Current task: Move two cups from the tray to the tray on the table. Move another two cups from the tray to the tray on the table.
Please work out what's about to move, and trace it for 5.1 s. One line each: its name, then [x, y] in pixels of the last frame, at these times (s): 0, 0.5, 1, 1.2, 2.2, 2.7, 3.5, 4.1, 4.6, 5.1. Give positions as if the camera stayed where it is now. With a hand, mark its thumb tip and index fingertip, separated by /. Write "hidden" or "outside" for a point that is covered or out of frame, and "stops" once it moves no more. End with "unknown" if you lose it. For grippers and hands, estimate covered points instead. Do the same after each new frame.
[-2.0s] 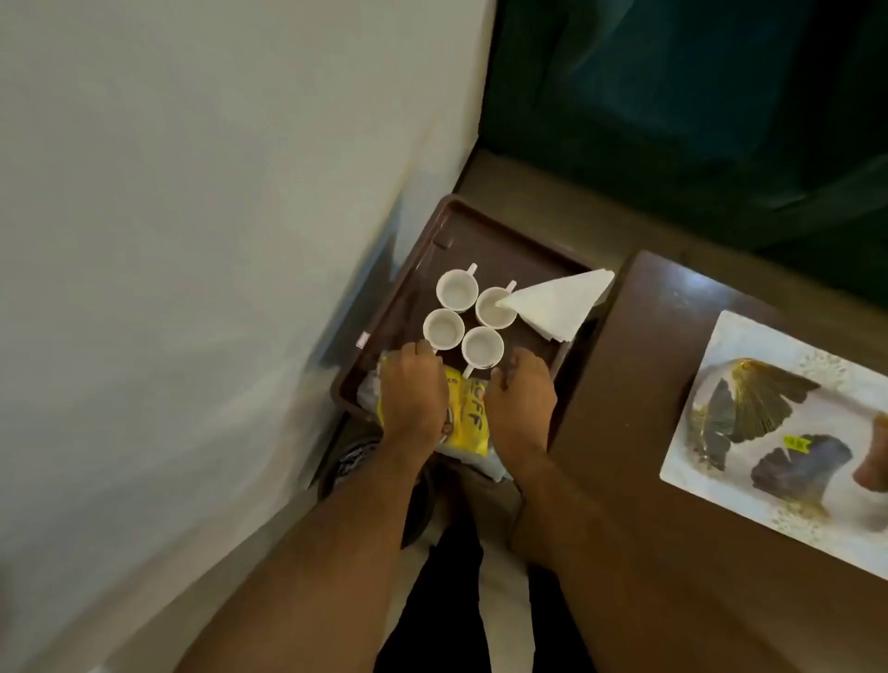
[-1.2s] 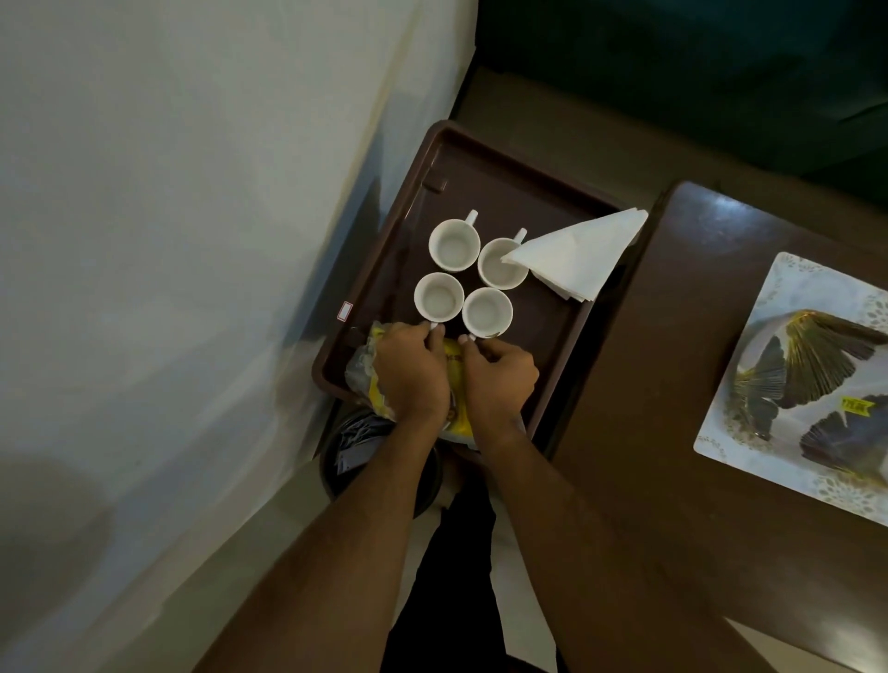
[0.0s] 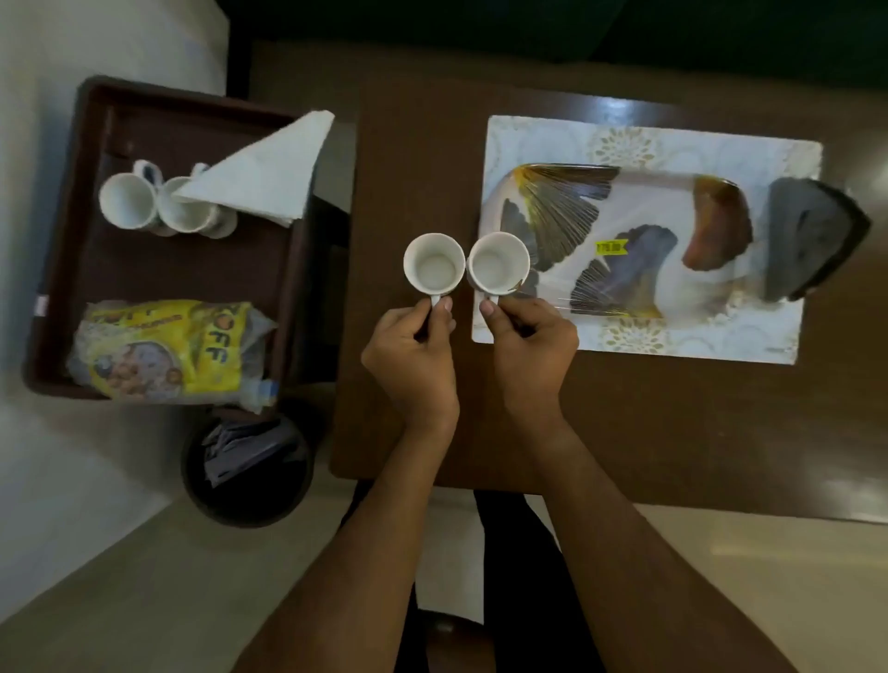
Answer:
white cup: [434, 264] [587, 269] stops
white cup: [498, 264] [658, 278] [660, 269] stops
white cup: [129, 201] [129, 201] [129, 201] [129, 201] [129, 201] [129, 201] [129, 201] [129, 201] [144, 205] [145, 227]
left hand: [436, 301]/[434, 298] [591, 303]/[585, 297] [598, 296]/[590, 292] [597, 295]/[587, 292] [606, 299]/[584, 296] [529, 307]/[497, 274] [183, 220]/[141, 183] [125, 163]/[125, 129] [119, 178]/[130, 159] [98, 214]/[104, 197]
right hand: [489, 303]/[493, 298] [644, 315]/[647, 311] [656, 301]/[660, 294] [655, 302]/[659, 296] [658, 302]/[670, 298] [558, 318]/[607, 294] [242, 230]/[248, 171] [209, 176]/[203, 159] [218, 172]/[211, 169] [215, 171]/[220, 177]

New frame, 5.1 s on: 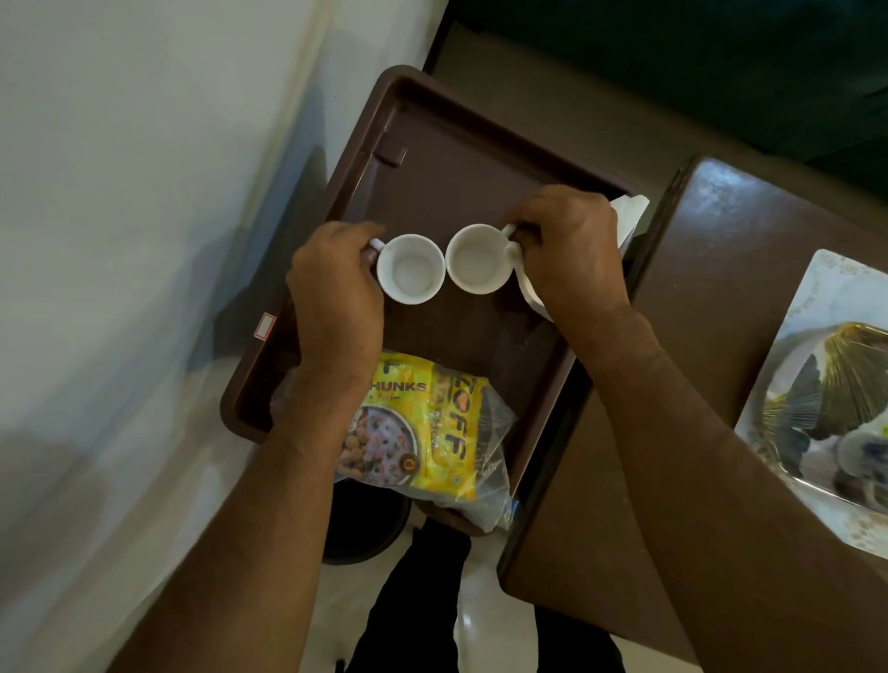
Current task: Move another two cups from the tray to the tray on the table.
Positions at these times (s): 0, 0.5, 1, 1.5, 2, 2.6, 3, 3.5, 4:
white cup: [411, 269] [408, 247] [427, 248] [428, 233] [555, 240] outside outside outside outside
white cup: [480, 258] [473, 215] [489, 216] [501, 216] [623, 233] outside outside outside outside
left hand: [365, 240]/[370, 217] [385, 282]/[379, 269] [444, 289]/[439, 283] [447, 276]/[438, 271] [565, 293]/[551, 286] outside/[874, 403] outside outside outside
right hand: [525, 235]/[514, 236] [496, 240]/[509, 238] [485, 252]/[495, 268] [505, 260]/[509, 273] [623, 284]/[621, 287] outside outside outside outside

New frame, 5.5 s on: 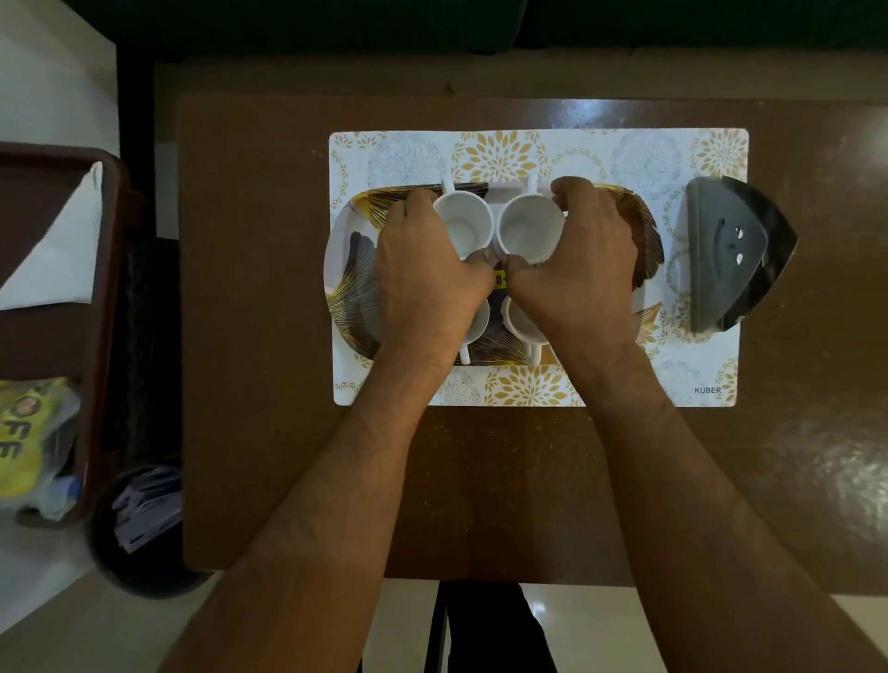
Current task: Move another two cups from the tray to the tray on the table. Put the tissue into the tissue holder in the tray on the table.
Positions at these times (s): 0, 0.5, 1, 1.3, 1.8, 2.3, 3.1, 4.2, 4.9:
white cup: [476, 319] [476, 319] [459, 307] [464, 299] [464, 300] [456, 303] stops
white cup: [520, 319] [520, 319] [536, 308] [534, 305] [531, 305] [522, 305] stops
folded white tissue: [62, 253] [62, 253] [62, 253] [62, 253] [62, 253] [62, 253] [62, 253] [5, 241] [48, 253]
left hand: [488, 243]/[433, 193] [478, 276]/[418, 236] [486, 333]/[434, 285] [489, 323]/[444, 280] [491, 326]/[441, 274] [417, 333]/[359, 268] [25, 291]/outside outside/[6, 250] [57, 242]/[69, 227]
right hand: [503, 251]/[555, 186] [514, 285]/[580, 232] [508, 324]/[561, 284] [508, 322]/[560, 278] [502, 319]/[561, 270] [451, 297]/[534, 251] [25, 277]/[80, 213] [37, 232]/[24, 152] [85, 247]/[62, 184]

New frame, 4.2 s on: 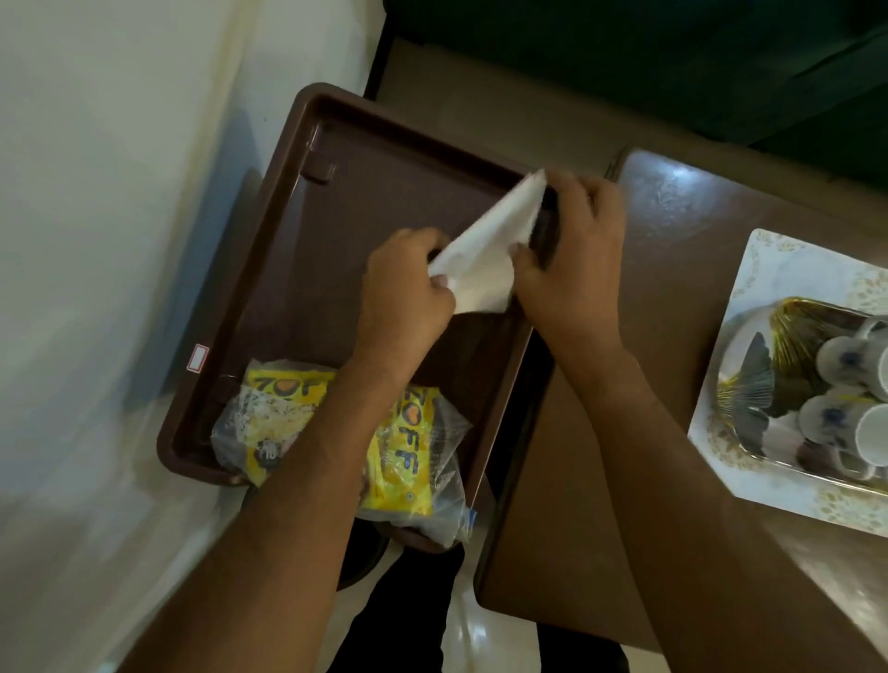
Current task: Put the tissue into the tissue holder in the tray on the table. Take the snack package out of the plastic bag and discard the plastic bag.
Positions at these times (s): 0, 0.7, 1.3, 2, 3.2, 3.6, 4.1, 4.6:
folded white tissue: [493, 253] [650, 310] [883, 465] outside outside outside outside hidden
left hand: [433, 275]/[445, 248] [615, 289]/[608, 271] [868, 406]/[849, 376] outside outside outside outside [792, 382]/[770, 314]
right hand: [515, 250]/[552, 176] [680, 313]/[693, 252] outside outside outside outside outside [819, 388]/[858, 337]

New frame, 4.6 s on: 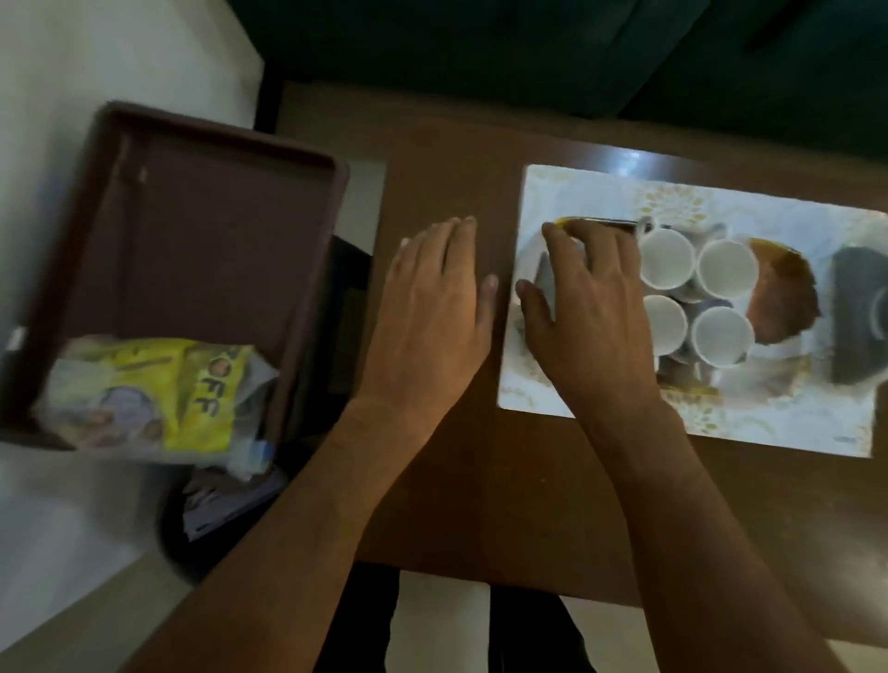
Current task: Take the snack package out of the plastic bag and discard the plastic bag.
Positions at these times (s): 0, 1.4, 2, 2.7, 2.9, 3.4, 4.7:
clear plastic zip bag: [155, 400] [272, 287] [287, 311] [270, 270] [262, 266] [231, 258] [216, 231]
yellow snack packet: [153, 395] [182, 279] [250, 287] [228, 235] [189, 253] [148, 259] [98, 305]
yellow snack packet: hidden [224, 351] [280, 364] [254, 326] [198, 318] hidden [137, 265]
left hand: [491, 275]/[466, 220] [80, 317]/[127, 305] [161, 322]/[158, 310] [121, 328]/[68, 314] [104, 301]/[78, 279] [120, 325]/[134, 287] [15, 244]/[17, 240]
right hand: [530, 281]/[558, 229] [194, 299]/[227, 285] [267, 320]/[284, 297] [255, 281]/[274, 254] [216, 268]/[226, 267] [190, 252]/[197, 267] [207, 223]/[228, 186]

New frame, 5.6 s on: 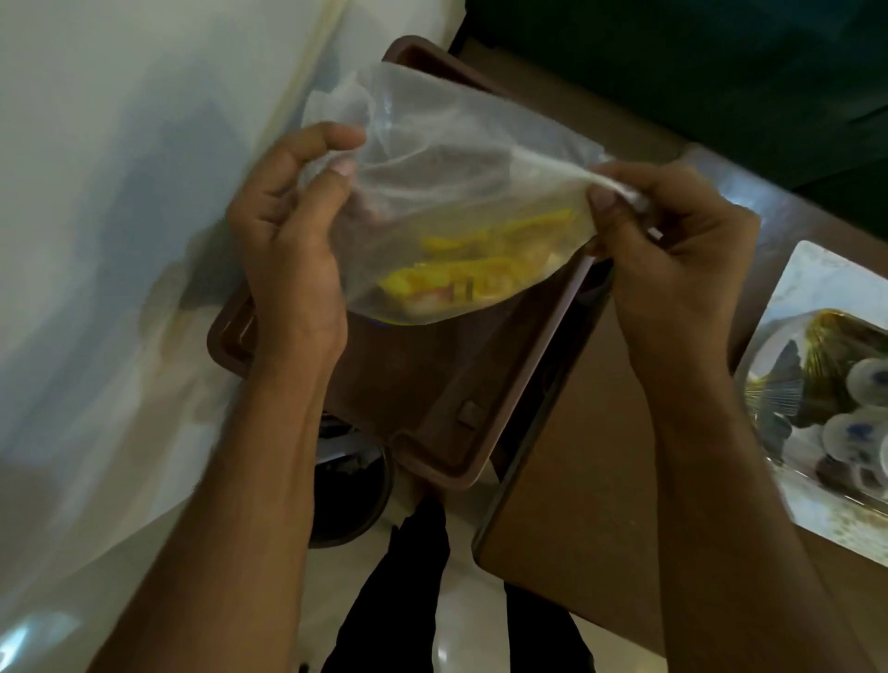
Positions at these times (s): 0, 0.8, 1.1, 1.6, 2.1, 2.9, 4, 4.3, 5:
clear plastic zip bag: [465, 194] [485, 192] [473, 232] [452, 220] [517, 228] [533, 248] [364, 341] [265, 431] [307, 481]
yellow snack packet: [465, 275] [469, 263] [479, 303] [476, 335] stops
yellow snack packet: [493, 233] [480, 224] [476, 249] [470, 287] [476, 252] [487, 196] stops
left hand: [352, 171]/[350, 143] [402, 126]/[365, 160] [382, 133]/[299, 95] [408, 129]/[388, 101] [458, 223]/[464, 223] [476, 211]/[500, 220] [350, 356]/[328, 328] [264, 443]/[235, 438] [312, 490]/[320, 483]
right hand: [597, 190]/[599, 165] [572, 199]/[625, 156] [599, 183]/[649, 150] [564, 239]/[579, 218] [621, 227]/[614, 147] [560, 261]/[565, 239] [369, 354]/[409, 315] [282, 454]/[287, 401] [338, 505]/[296, 465]

